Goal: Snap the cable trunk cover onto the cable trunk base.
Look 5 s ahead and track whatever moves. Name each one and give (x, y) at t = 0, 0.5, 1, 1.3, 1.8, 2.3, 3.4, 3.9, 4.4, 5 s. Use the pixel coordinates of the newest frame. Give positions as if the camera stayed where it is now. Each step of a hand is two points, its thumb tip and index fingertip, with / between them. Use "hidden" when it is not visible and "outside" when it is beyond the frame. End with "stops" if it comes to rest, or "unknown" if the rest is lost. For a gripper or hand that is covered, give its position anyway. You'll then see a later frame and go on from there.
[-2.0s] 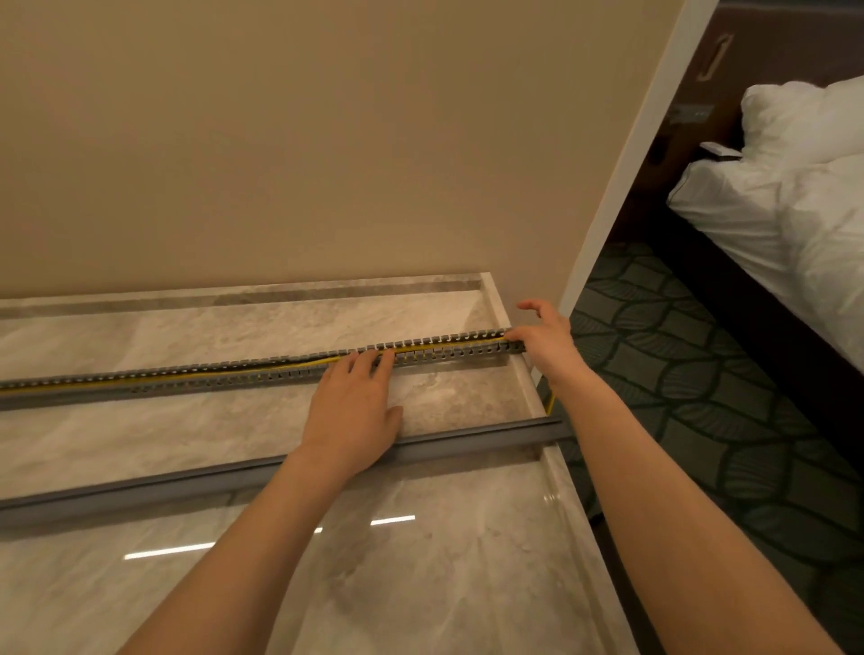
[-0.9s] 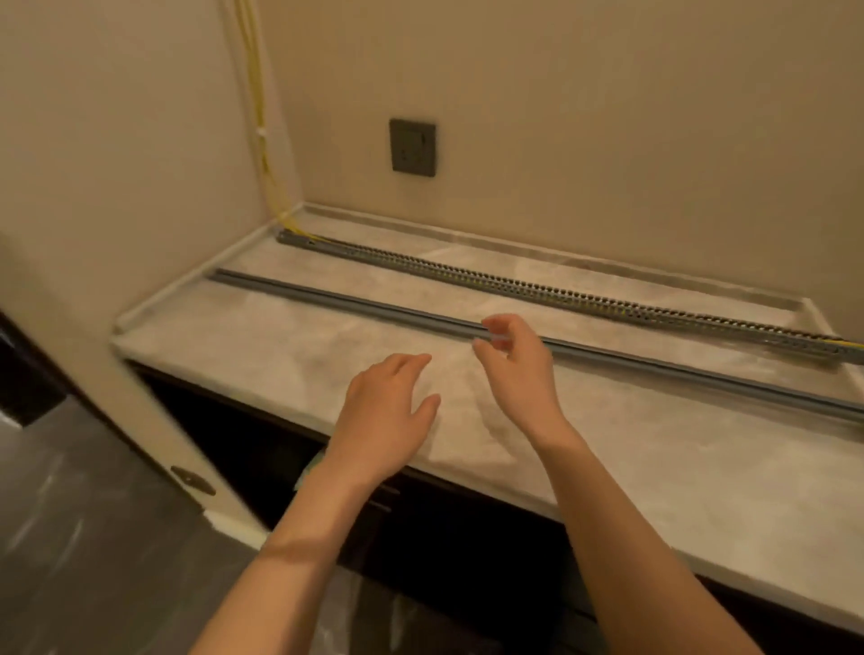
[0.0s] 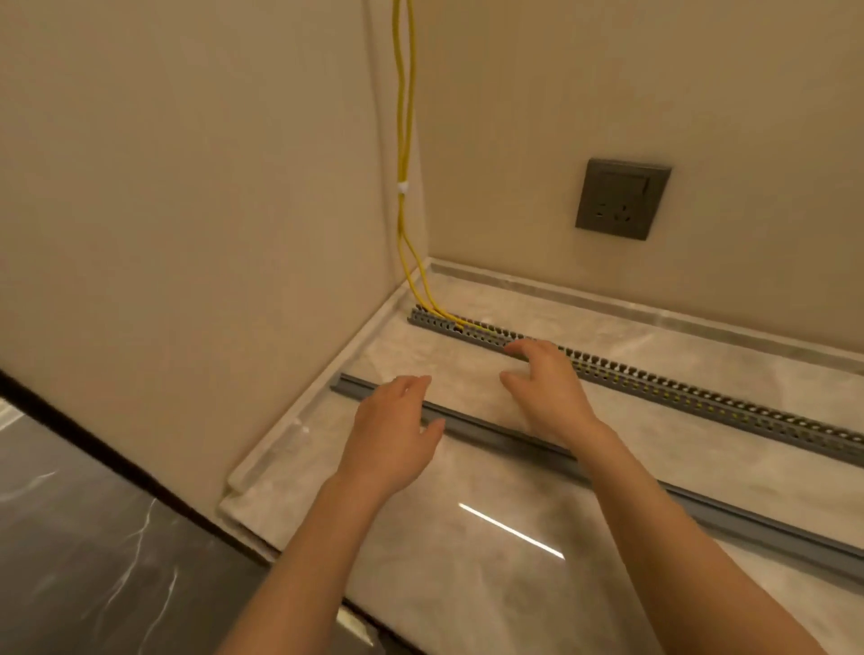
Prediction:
yellow cable: (402, 216) (402, 216) (393, 230) (393, 236) (393, 235) (384, 230) (386, 210) stops
gray cable trunk cover: (560, 459) (560, 459) (560, 459) (560, 459) (560, 459) (560, 459) (564, 481) (580, 422) (608, 367) (643, 375)
left hand: (442, 409)/(429, 365) (426, 302)/(433, 263) (422, 317)/(425, 288) (422, 324)/(423, 292) (425, 320)/(418, 287) (460, 355)/(460, 322) (489, 458)/(487, 414) (509, 380)/(508, 360) (507, 325)/(491, 310) (470, 320)/(462, 311)
right hand: (505, 372)/(506, 344) (447, 338)/(458, 302) (437, 329)/(464, 293) (434, 330)/(450, 296) (433, 334)/(443, 312) (458, 320)/(453, 312) (478, 338)/(477, 342) (487, 323)/(496, 360) (537, 299)/(559, 346) (598, 316)/(617, 357)

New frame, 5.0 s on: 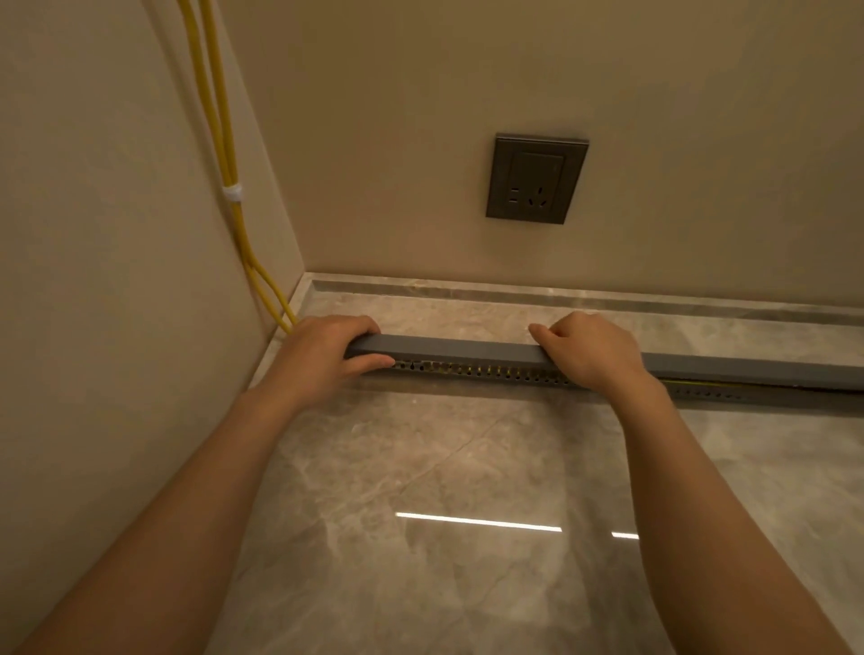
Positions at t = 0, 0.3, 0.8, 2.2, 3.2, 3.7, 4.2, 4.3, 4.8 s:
gray slotted cable trunk base: (533, 377) (533, 377) (533, 377) (559, 384) (498, 362) (579, 370) (592, 370) (572, 363) (530, 359)
gray cable trunk cover: (574, 361) (584, 361) (525, 361) (520, 360) (520, 338) (535, 342) (535, 342) (536, 342) (527, 344)
left hand: (393, 356)/(379, 345) (383, 351)/(372, 339) (348, 351)/(337, 328) (314, 336)/(313, 316) (287, 299)/(301, 299) (291, 299)/(303, 301) stops
right hand: (534, 317)/(563, 360) (451, 337)/(461, 332) (387, 360)/(376, 338) (392, 371)/(397, 347) (399, 343)/(397, 327) (393, 336)/(391, 321) (394, 339)/(395, 328) (387, 355)/(387, 325) (387, 337)/(376, 323)

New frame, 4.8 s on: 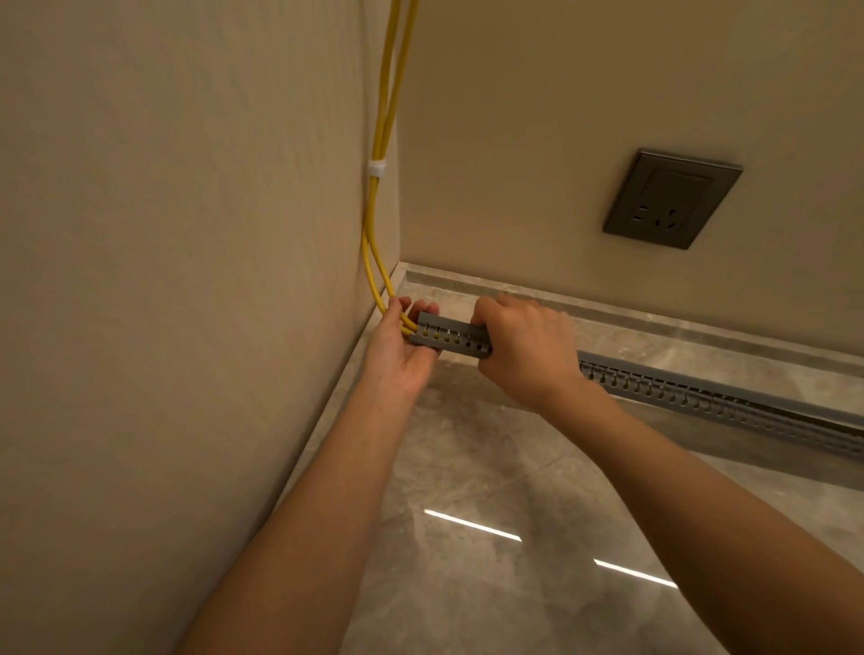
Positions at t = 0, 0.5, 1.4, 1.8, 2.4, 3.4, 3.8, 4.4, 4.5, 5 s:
gray slotted cable trunk base: (635, 385) (635, 388) (648, 398) (647, 389) (716, 403) (705, 394) (696, 389) (653, 383) (653, 385) (649, 391)
gray cable trunk cover: (635, 370) (636, 370) (650, 382) (649, 368) (669, 367) (657, 359) (655, 359) (655, 366) (655, 367) (650, 372)
left hand: (398, 293)/(414, 298) (445, 338)/(454, 316) (448, 347)/(452, 330) (439, 325)/(450, 317) (440, 323)/(451, 307) (443, 324)/(449, 305) (444, 316)/(448, 297) (445, 317)/(450, 306) (443, 321)/(448, 310) (422, 319)/(378, 289)
right hand: (490, 340)/(481, 324) (492, 340)/(481, 323) (495, 346)/(484, 336) (506, 336)/(496, 327) (487, 339)/(483, 306) (486, 315)/(477, 314) (496, 317)/(485, 304) (505, 331)/(494, 318) (506, 332)/(494, 321) (503, 335)/(491, 326)

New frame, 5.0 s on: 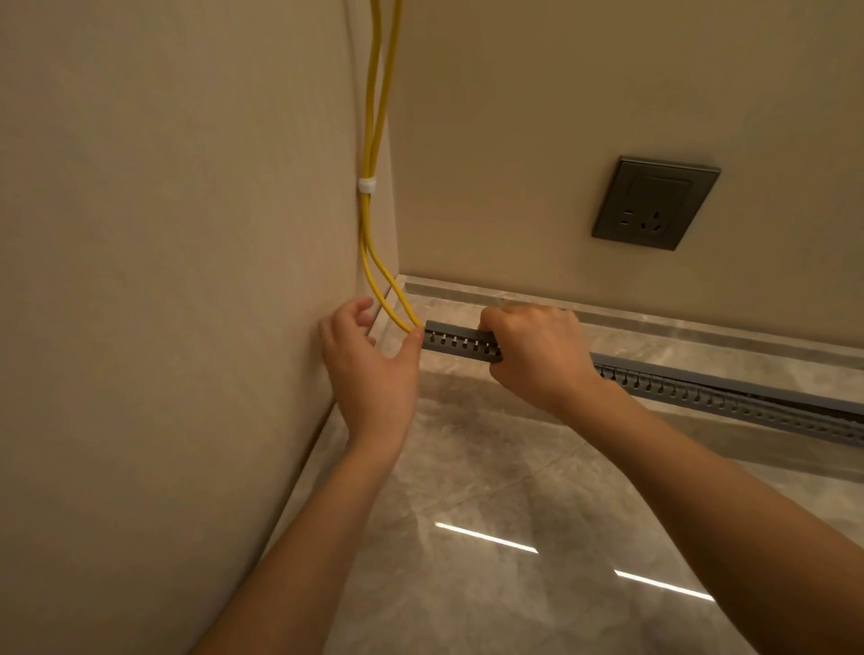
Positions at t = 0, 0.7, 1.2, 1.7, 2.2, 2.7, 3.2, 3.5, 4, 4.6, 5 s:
gray slotted cable trunk base: (641, 388) (646, 395) (644, 398) (658, 393) (685, 404) (667, 397) (670, 402) (671, 406) (686, 414) (705, 425) (704, 425)
gray cable trunk cover: (641, 369) (647, 379) (644, 382) (659, 376) (683, 385) (668, 381) (671, 385) (673, 389) (684, 397) (703, 408) (701, 407)
left hand: (418, 327)/(375, 299) (460, 344)/(461, 338) (461, 350)/(463, 343) (487, 343)/(476, 328) (472, 350)/(467, 338) (495, 369)/(497, 356) (484, 366)/(497, 336) (517, 376)/(523, 363) (512, 384)/(519, 367) (521, 385)/(523, 364) (528, 403)/(540, 382)
right hand: (498, 339)/(486, 331) (503, 348)/(491, 345) (502, 350)/(489, 348) (501, 347)/(493, 343) (559, 364)/(551, 354) (545, 371)/(538, 358) (562, 381)/(558, 369) (563, 384)/(558, 377) (573, 390)/(564, 372) (591, 406)/(593, 390) (592, 404)/(594, 392)

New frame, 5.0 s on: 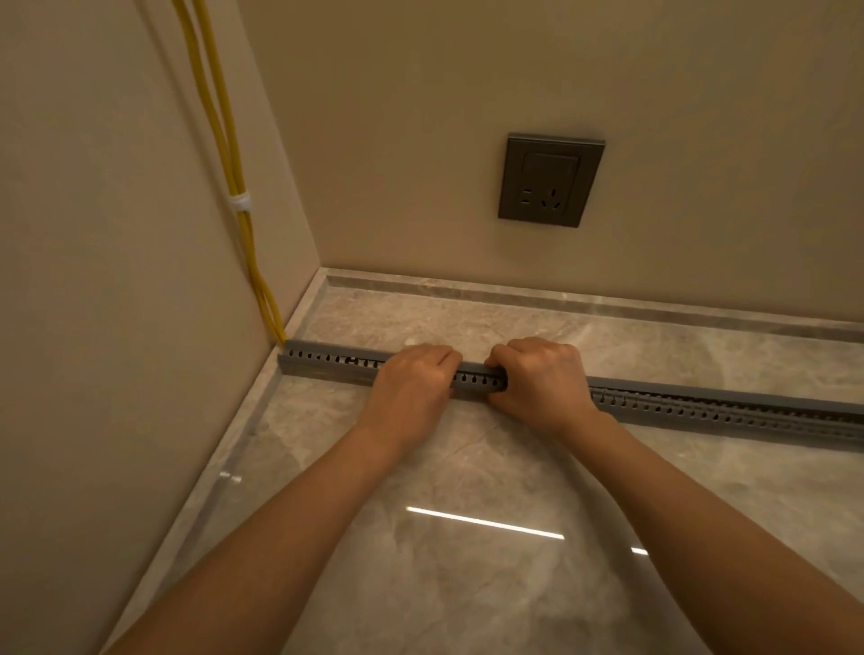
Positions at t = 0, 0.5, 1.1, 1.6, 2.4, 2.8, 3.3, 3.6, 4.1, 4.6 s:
gray slotted cable trunk base: (603, 401) (612, 401) (662, 401) (665, 406) (722, 410) (724, 411) (726, 412) (726, 405) (722, 404) (761, 410)
gray cable trunk cover: (601, 384) (609, 385) (659, 384) (661, 389) (719, 393) (720, 394) (721, 394) (723, 389) (719, 388) (756, 393)
left hand: (438, 391)/(449, 369) (453, 407)/(453, 377) (469, 375)/(469, 347) (504, 395)/(497, 368) (526, 376)/(515, 352) (527, 376)/(516, 353) (538, 380)/(518, 359) (574, 365)/(574, 358) (584, 370)/(571, 359) (587, 376)/(569, 360)
right hand: (502, 387)/(502, 376) (501, 396)/(500, 364) (542, 383)/(539, 366) (528, 378)/(531, 366) (593, 397)/(586, 367) (590, 389)/(587, 365) (591, 390)/(588, 370) (593, 375)/(587, 368) (604, 394)/(590, 363) (643, 382)/(633, 375)

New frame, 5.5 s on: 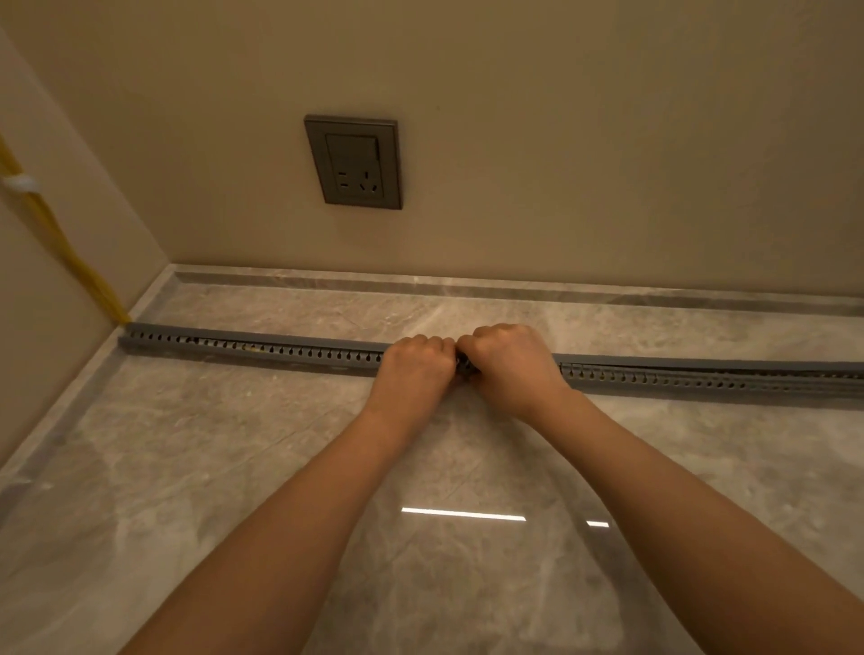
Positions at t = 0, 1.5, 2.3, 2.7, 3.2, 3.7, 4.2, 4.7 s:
gray slotted cable trunk base: (567, 374) (517, 366) (534, 361) (540, 365) (551, 366) (555, 368) (577, 368) (587, 371)
gray cable trunk cover: (564, 359) (514, 352) (531, 346) (537, 351) (549, 352) (554, 354) (573, 352) (585, 356)
left hand: (451, 376)/(441, 370) (467, 358)/(446, 342) (520, 351)/(516, 344) (529, 354)/(518, 345) (532, 357)/(518, 343) (513, 370)/(517, 361) (555, 367)/(552, 367) (564, 356)/(553, 346)
right hand: (469, 353)/(464, 353) (527, 365)/(529, 348) (530, 350)/(532, 343) (548, 363)/(537, 342) (575, 361)/(571, 346) (569, 366)/(567, 346) (578, 365)/(583, 357) (613, 378)/(604, 345)

